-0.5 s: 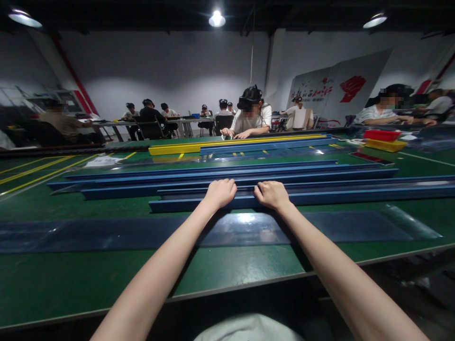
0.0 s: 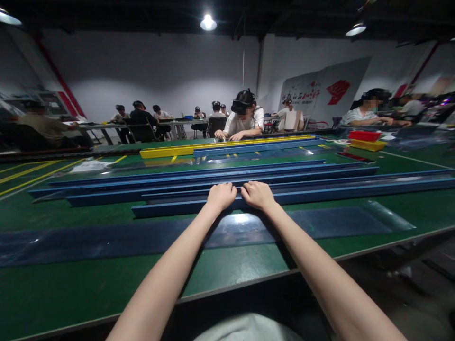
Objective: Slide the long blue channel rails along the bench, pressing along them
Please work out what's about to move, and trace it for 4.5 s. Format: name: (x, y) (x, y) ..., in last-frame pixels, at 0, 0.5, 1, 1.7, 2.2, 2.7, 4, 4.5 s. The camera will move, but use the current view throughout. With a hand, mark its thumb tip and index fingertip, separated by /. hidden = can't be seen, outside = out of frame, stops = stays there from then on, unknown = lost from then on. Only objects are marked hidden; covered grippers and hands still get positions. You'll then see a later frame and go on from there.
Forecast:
long blue channel rail: (302, 194) (296, 194) (293, 192) (278, 194) (266, 195) (258, 194) (243, 193) (248, 190)
left hand: (233, 188)/(230, 192) (224, 187)/(221, 192) (228, 186)/(224, 191) (231, 187)/(227, 191) (219, 188)/(215, 191) (232, 186)/(229, 188) (207, 183)/(206, 185) (205, 182)/(203, 185)
right hand: (242, 188)/(246, 192) (262, 194)/(262, 185) (256, 198)/(259, 187) (249, 199)/(252, 185) (253, 197)/(255, 185) (242, 198)/(245, 185) (248, 193)/(248, 180) (247, 192)/(251, 178)

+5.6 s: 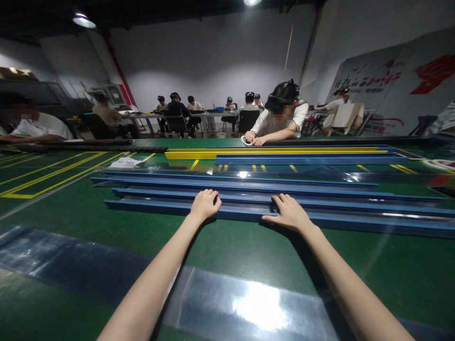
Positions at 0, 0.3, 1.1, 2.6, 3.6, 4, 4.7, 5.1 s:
long blue channel rail: (263, 213) (265, 203) (261, 201) (260, 267) stops
long blue channel rail: (224, 185) (224, 185) (224, 185) (240, 170) (231, 211) (220, 218) (205, 218) (187, 220)
left hand: (218, 198)/(218, 197) (218, 195)/(217, 194) (221, 198)/(219, 197) (230, 177)/(232, 157) (204, 240)/(214, 207) (199, 254)/(211, 217) (196, 259)/(206, 221) (263, 273)/(263, 234)
right hand: (263, 217)/(271, 201) (261, 212)/(269, 197) (266, 217)/(270, 200) (269, 173)/(270, 156) (259, 245)/(264, 217) (254, 258)/(260, 228) (258, 264)/(264, 236) (321, 273)/(325, 245)

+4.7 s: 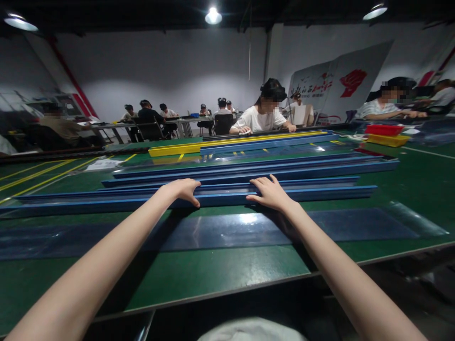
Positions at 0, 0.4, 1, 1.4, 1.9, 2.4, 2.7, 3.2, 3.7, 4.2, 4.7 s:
long blue channel rail: (199, 197) (185, 198) (180, 199) (175, 200) (169, 200) (167, 200) (162, 199) (156, 200) stops
left hand: (201, 207)/(203, 185) (251, 197)/(248, 180) (263, 203)/(260, 180) (250, 207)/(246, 183) (232, 208)/(232, 184) (252, 190)/(246, 181) (253, 183)/(250, 185) (246, 183)/(244, 187) stops
right hand: (248, 197)/(249, 182) (288, 194)/(289, 180) (270, 196)/(273, 183) (253, 198)/(258, 185) (274, 197)/(276, 181) (268, 196)/(274, 183) (253, 197)/(261, 184) (255, 196)/(258, 184) stops

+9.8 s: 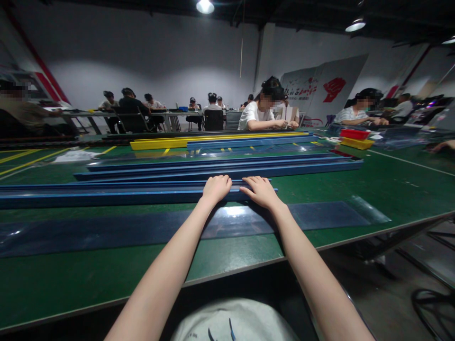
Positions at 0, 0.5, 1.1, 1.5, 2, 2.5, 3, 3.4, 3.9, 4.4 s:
clear plastic film strip: hidden hidden hidden (188, 223) (188, 222) (187, 211) (166, 197) (162, 195) (151, 197) (146, 198)
left hand: (229, 180)/(228, 183) (229, 181)/(228, 184) (233, 191)/(226, 197) (225, 217)/(223, 211) (225, 213)/(226, 206) (230, 204)/(230, 203) (233, 179)/(231, 179) (231, 182)/(231, 176) (234, 184)/(232, 183) (232, 184)/(229, 182)
right hand: (240, 189)/(242, 180) (239, 193)/(242, 181) (240, 192)/(242, 181) (239, 192)/(242, 181) (240, 193)/(242, 181) (243, 186)/(244, 184) (247, 182)/(245, 172) (240, 189)/(238, 178) (246, 185)/(245, 180) (252, 183)/(253, 181)

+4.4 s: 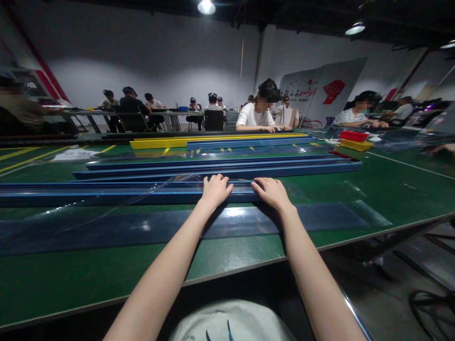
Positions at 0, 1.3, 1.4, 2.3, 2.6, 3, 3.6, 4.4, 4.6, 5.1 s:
clear plastic film strip: (146, 197) (144, 197) (144, 197) (143, 196) (143, 196) (144, 196) (143, 194) (136, 190) stops
right hand: (253, 184)/(253, 181) (255, 179)/(255, 185) (257, 179)/(257, 186) (246, 184)/(246, 185) (251, 180)/(253, 186) (259, 176)/(261, 185) (247, 183)/(248, 186) (259, 176)/(260, 185) stops

